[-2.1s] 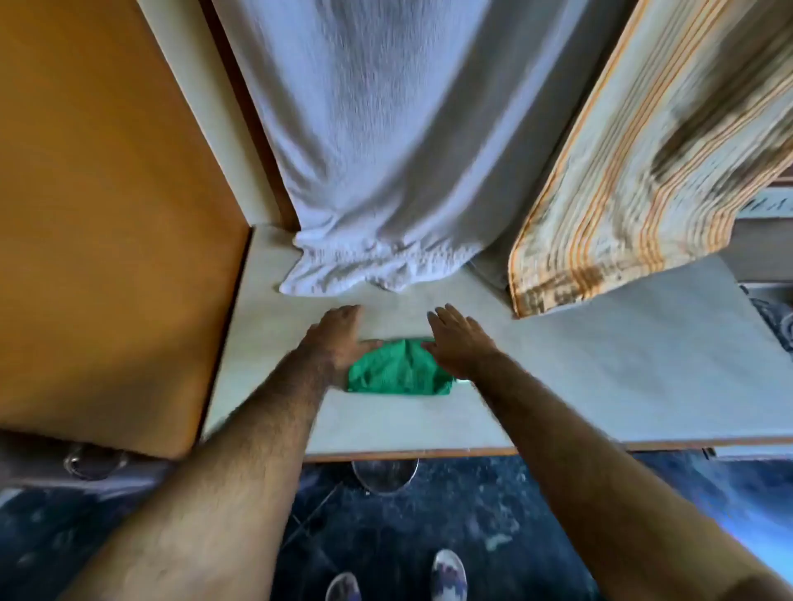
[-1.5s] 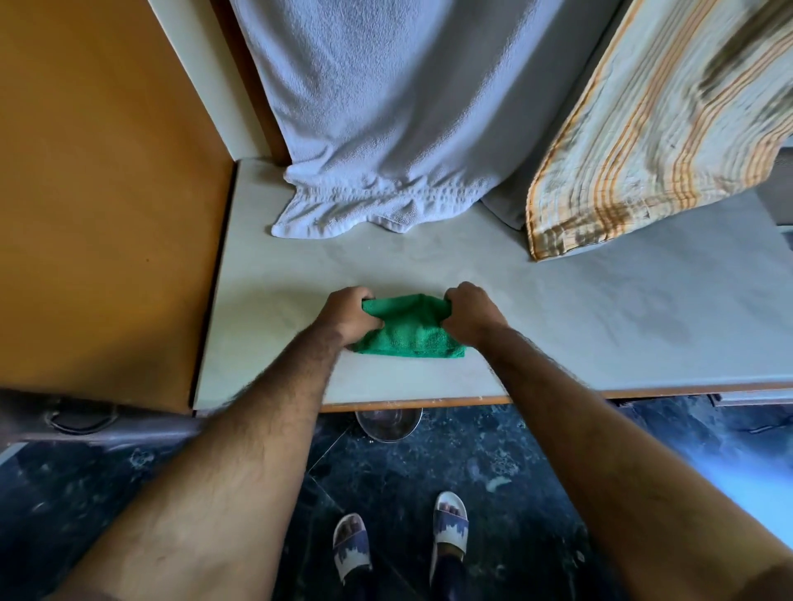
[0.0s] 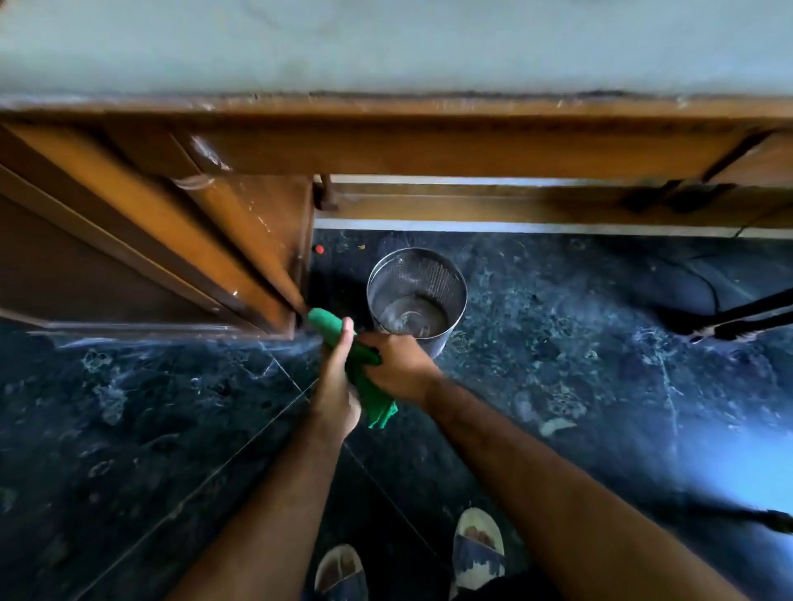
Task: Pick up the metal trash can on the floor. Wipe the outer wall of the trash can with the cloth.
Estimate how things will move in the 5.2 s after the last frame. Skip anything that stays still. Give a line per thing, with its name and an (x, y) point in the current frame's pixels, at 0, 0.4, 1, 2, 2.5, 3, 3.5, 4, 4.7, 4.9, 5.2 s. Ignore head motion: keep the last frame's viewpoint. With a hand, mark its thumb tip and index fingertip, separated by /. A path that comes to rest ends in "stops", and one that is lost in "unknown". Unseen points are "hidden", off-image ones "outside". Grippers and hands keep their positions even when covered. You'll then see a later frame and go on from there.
green cloth: (356, 367) (332, 340) (342, 335) (405, 324) (442, 311) (395, 316) (383, 350) (417, 323) (425, 315) (397, 361) (416, 327)
perforated metal trash can: (416, 304) (416, 304) (411, 318) (437, 323) (416, 326) (418, 331) (420, 344) (423, 337) (427, 361) (441, 362) (432, 356)
left hand: (355, 325)/(370, 330) (327, 312)/(341, 316) (327, 312)/(352, 321) (405, 306)/(396, 309) (463, 303)/(448, 282) (402, 291)/(402, 299) (379, 328)/(375, 337) (425, 307)/(420, 299) (438, 308)/(430, 295) (398, 339)/(399, 349) (421, 301)/(425, 309)
right hand: (366, 370)/(350, 349) (401, 345)/(402, 312) (416, 328)/(420, 323) (463, 346)/(461, 341) (457, 353)/(450, 348) (446, 367)/(439, 352) (444, 353)/(445, 343) (455, 363)/(448, 352) (455, 356)/(450, 343) (457, 349)/(460, 341) (441, 338)/(449, 337)

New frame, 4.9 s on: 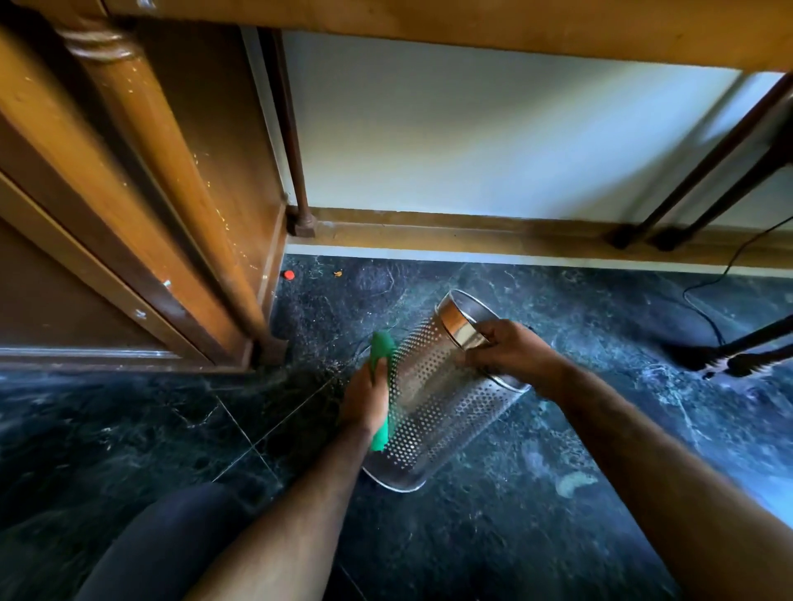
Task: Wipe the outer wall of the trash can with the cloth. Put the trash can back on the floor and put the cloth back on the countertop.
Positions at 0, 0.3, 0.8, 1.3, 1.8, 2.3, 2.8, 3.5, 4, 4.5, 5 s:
green cloth: (382, 388) (408, 338) (352, 369) (406, 320) (406, 311) (361, 371) (358, 296) (332, 319) (345, 238) hidden hidden
perforated metal trash can: (437, 390) (425, 381) (424, 362) (416, 373) (423, 378) (421, 383) (426, 351) (436, 322) stops
left hand: (382, 360)/(382, 376) (413, 306)/(417, 321) (351, 341)/(341, 355) (423, 311)/(419, 314) (419, 271)/(414, 293) (380, 340)/(380, 356) (354, 259)/(356, 278) (310, 281)/(332, 294) (306, 202)/(359, 224) unknown
right hand: (463, 364)/(464, 354) (441, 348)/(451, 347) (449, 332)/(449, 330) (458, 373)/(450, 352) (448, 379)/(437, 363) (446, 386)/(432, 369) (436, 372)/(428, 359) (387, 368)/(398, 334) (404, 273)/(376, 236) unknown

